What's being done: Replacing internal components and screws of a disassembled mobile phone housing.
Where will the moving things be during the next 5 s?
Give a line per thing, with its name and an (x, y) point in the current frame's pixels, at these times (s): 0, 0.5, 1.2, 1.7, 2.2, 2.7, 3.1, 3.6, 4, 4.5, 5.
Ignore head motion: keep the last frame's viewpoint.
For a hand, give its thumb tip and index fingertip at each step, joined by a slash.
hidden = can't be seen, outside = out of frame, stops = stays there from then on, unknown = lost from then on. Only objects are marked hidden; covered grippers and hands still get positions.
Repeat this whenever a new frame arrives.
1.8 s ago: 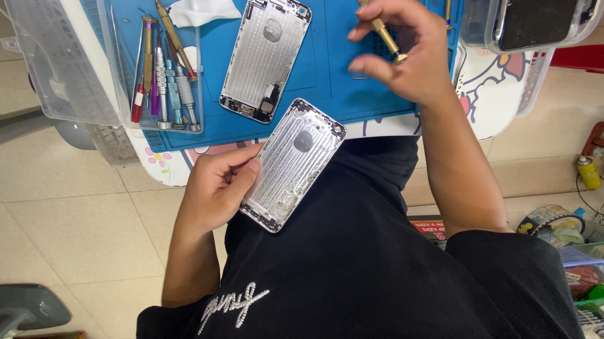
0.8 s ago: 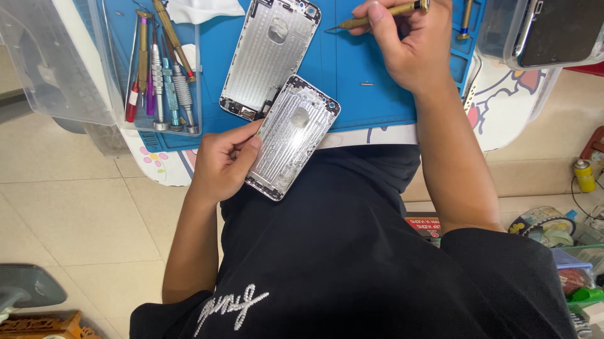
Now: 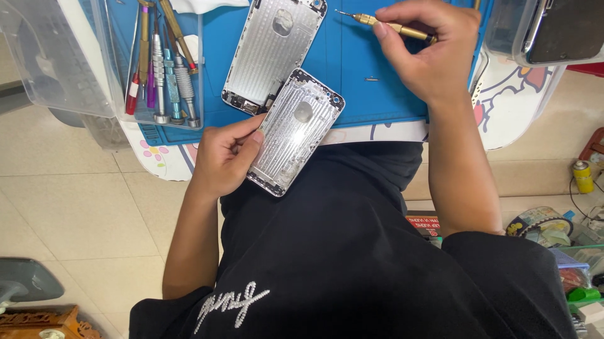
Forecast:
empty silver phone housing: (294, 132) (294, 132) (294, 131) (293, 131) (293, 130) (290, 127) (328, 171) (341, 218) (342, 222) (338, 216) (338, 214)
gold precision screwdriver: (392, 27) (388, 30) (389, 30) (391, 25) (393, 24) (400, 24) (360, 194) (363, 230) (362, 234) (359, 225) (356, 222)
left hand: (260, 135)/(270, 112) (260, 133)/(269, 112) (260, 133)/(268, 112) (259, 134)/(268, 112) (259, 133)/(267, 113) (255, 132)/(265, 110) (282, 174)/(302, 141) (301, 221)/(320, 186) (301, 225)/(321, 192) (298, 220)/(319, 185) (299, 218)/(318, 184)
right hand: (383, 24)/(385, 15) (382, 26)/(378, 20) (386, 29)/(382, 23) (388, 26)/(382, 19) (386, 23)/(386, 16) (395, 28)/(395, 24) (353, 200)/(359, 195) (350, 237)/(360, 228) (349, 240)/(357, 232) (346, 231)/(356, 224) (345, 229)/(353, 220)

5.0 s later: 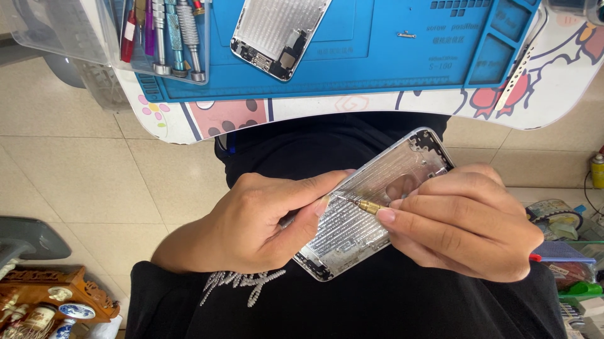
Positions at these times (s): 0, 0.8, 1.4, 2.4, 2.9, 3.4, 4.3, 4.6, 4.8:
empty silver phone housing: (368, 204) (400, 176) (406, 150) (400, 144) (395, 140) (392, 137) (389, 151) (380, 144) (388, 148)
gold precision screwdriver: (389, 216) (392, 201) (391, 190) (383, 185) (380, 184) (375, 180) (370, 179) (378, 183) (368, 179)
left hand: (321, 206)/(347, 167) (331, 182)/(352, 141) (331, 161)/(342, 121) (321, 154)/(333, 112) (320, 150)/(331, 107) (316, 146)/(325, 104) (322, 153)/(336, 110) (312, 150)/(326, 108) (319, 152)/(330, 108)
right hand: (373, 222)/(386, 213) (386, 209)/(393, 199) (374, 209)/(393, 188) (371, 186)/(393, 170) (374, 180)/(387, 179) (368, 177)/(380, 173) (367, 182)/(379, 174) (359, 178)/(373, 170) (364, 182)/(371, 183)

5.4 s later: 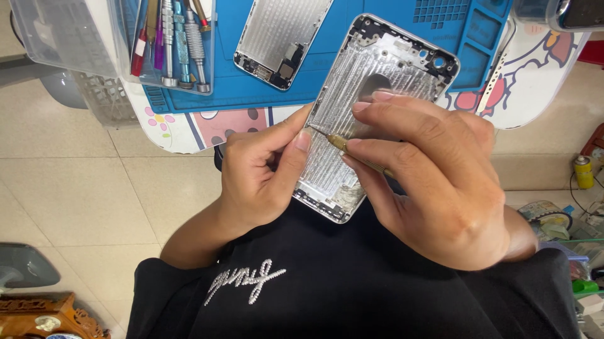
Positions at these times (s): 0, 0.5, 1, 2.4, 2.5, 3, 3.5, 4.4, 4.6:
empty silver phone housing: (366, 120) (283, 79) (283, 39) (308, 47) stops
gold precision screwdriver: (359, 153) (492, 65) (447, 49) (455, 188) (453, 192) (455, 200) (460, 222) (455, 203) (454, 201)
left hand: (307, 134)/(317, 94) (240, 96)/(244, 71) (268, 77)/(247, 38) (386, 227)/(375, 207) (384, 228)/(376, 215) (374, 225)/(366, 219) (371, 212)/(360, 206) stops
right hand: (351, 154)/(361, 145) (481, 66)/(492, 51) (440, 41)/(433, 38) (483, 200)/(436, 178) (482, 201)/(436, 181) (472, 203)/(427, 184) (470, 238)/(431, 194) (467, 217)/(423, 184) (467, 209)/(423, 182)

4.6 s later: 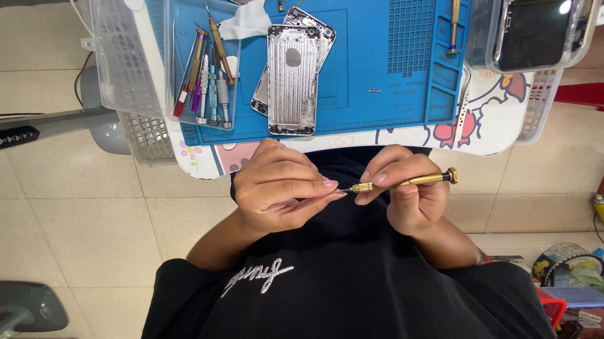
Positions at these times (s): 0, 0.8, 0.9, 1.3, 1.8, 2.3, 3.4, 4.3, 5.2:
empty silver phone housing: (293, 80) (293, 80) (293, 80) (293, 80) (290, 75) (291, 84) (320, 158) (324, 155) (320, 152)
gold precision screwdriver: (398, 183) (398, 181) (398, 182) (400, 177) (415, 161) (414, 152) (411, 217) (353, 212) (349, 210)
left hand: (342, 196)/(331, 187) (341, 199)/(329, 188) (343, 198)/(330, 188) (337, 194)/(315, 145) (327, 123)/(283, 58) (305, 122)/(261, 56) (268, 127)/(347, 141) (291, 164)/(364, 164) (290, 165)/(362, 166)
right hand: (406, 187)/(380, 174) (410, 187)/(384, 176) (411, 186)/(385, 175) (414, 180)/(388, 170) (424, 166)/(404, 156) (415, 152)/(411, 145) (403, 219)/(409, 200) (352, 219)/(356, 199) (349, 221)/(351, 197)

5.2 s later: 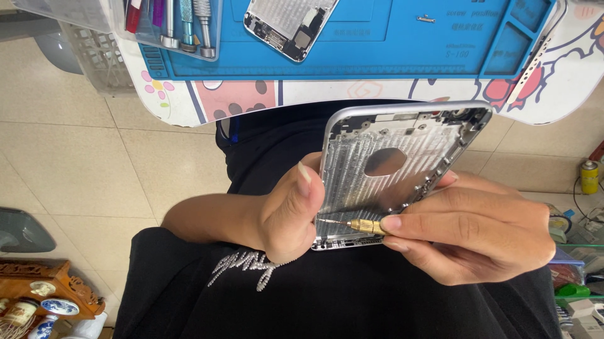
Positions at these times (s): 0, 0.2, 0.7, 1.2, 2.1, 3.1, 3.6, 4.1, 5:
empty silver phone housing: (385, 177) (386, 175) (375, 159) (358, 154) (334, 135) (308, 31) outside (261, 24) (377, 126)
gold precision screwdriver: (389, 229) (388, 226) (379, 216) (368, 207) (336, 193) (540, 127) (574, 71) (491, 43) (529, 113)
small metal bracket: (426, 19) (426, 19) (426, 19) (426, 19) (426, 19) (426, 19) (426, 19) (435, 26) (435, 108)
left hand: (310, 168)/(418, 163) (310, 166)/(419, 161) (303, 142)/(360, 126) (291, 139)/(334, 105) (272, 104)/(332, 87) (315, 63)/outside (231, 1)/outside (202, 33)/outside (320, 79)/(365, 47)
right hand: (385, 241)/(397, 214) (380, 240)/(394, 211) (369, 226)/(391, 206) (352, 219)/(373, 194) (328, 196)/(340, 183) (525, 116)/(541, 109) (556, 74)/(518, 92) (458, 29)/(471, 24) (468, 113)/(474, 107)

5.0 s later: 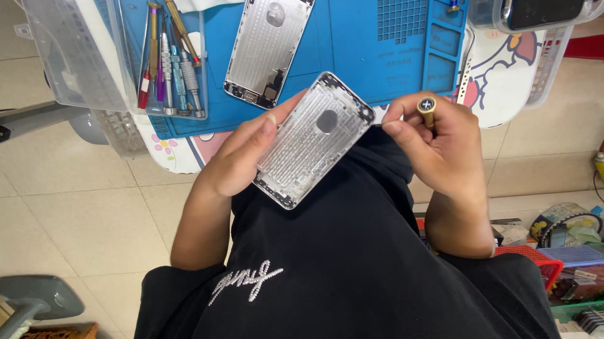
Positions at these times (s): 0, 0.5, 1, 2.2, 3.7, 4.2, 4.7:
empty silver phone housing: (311, 140) (318, 166) (311, 173) (322, 239) (343, 206) (341, 196) (338, 189)
gold precision screwdriver: (428, 116) (327, 187) (344, 177) (352, 228) (355, 208) (326, 184) (325, 181)
left hand: (269, 115)/(305, 90) (278, 128)/(335, 121) (270, 137)/(340, 127) (290, 202)/(347, 201) (302, 168)/(353, 175) (305, 162)/(352, 168) (303, 163)/(349, 163)
right hand: (389, 123)/(391, 118) (321, 181)/(317, 169) (333, 174)/(321, 164) (337, 234)/(339, 224) (353, 207)/(335, 194) (324, 189)/(317, 169) (322, 186)/(316, 166)

